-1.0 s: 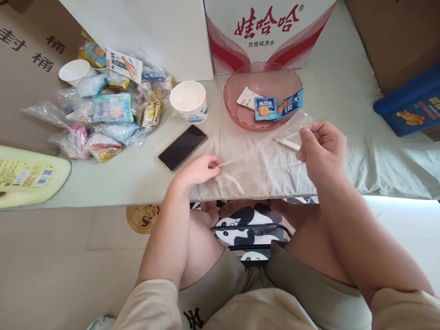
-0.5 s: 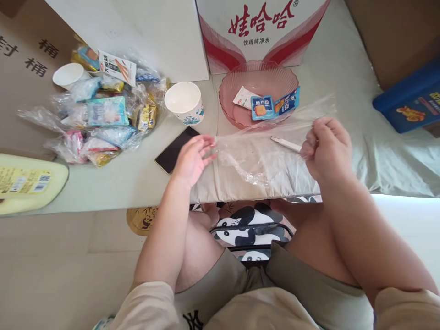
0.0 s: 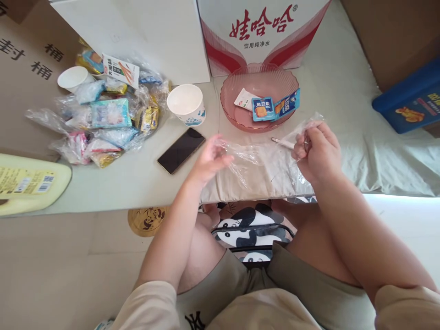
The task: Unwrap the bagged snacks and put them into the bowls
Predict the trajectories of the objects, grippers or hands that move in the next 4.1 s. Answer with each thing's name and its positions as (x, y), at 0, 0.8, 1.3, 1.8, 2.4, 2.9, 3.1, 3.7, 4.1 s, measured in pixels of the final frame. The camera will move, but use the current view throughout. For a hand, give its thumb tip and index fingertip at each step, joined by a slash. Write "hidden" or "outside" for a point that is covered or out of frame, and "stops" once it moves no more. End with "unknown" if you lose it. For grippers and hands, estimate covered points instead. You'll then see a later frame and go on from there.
clear plastic bag: (265, 158) (248, 159) (243, 156) (248, 188) (233, 166) (235, 162) (248, 168) (239, 188) (245, 159)
left hand: (232, 155)/(224, 141) (202, 141)/(180, 124) (204, 151)/(203, 144) (217, 149)/(211, 155) (201, 134)/(230, 141) (220, 151)/(219, 151) (221, 151)/(230, 165) (234, 180)/(230, 159) (235, 163)/(229, 159)
right hand: (303, 122)/(308, 131) (295, 137)/(311, 107) (285, 146)/(289, 147) (288, 144)/(283, 156) (240, 167)/(246, 170) (255, 163)/(261, 165) (263, 153)/(259, 148) (249, 178)/(241, 169) (256, 154)/(260, 138)

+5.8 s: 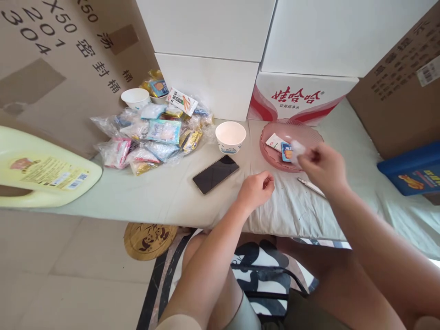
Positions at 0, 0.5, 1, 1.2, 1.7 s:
clear plastic bag: (296, 150) (279, 147) stops
wrapped light blue snack packet: (162, 131) (162, 131) (173, 152) (241, 149) (265, 177)
right hand: (298, 161)/(304, 163) (180, 149)/(177, 141) (178, 162)/(177, 141) (235, 165)/(241, 144) (307, 197)/(300, 187)

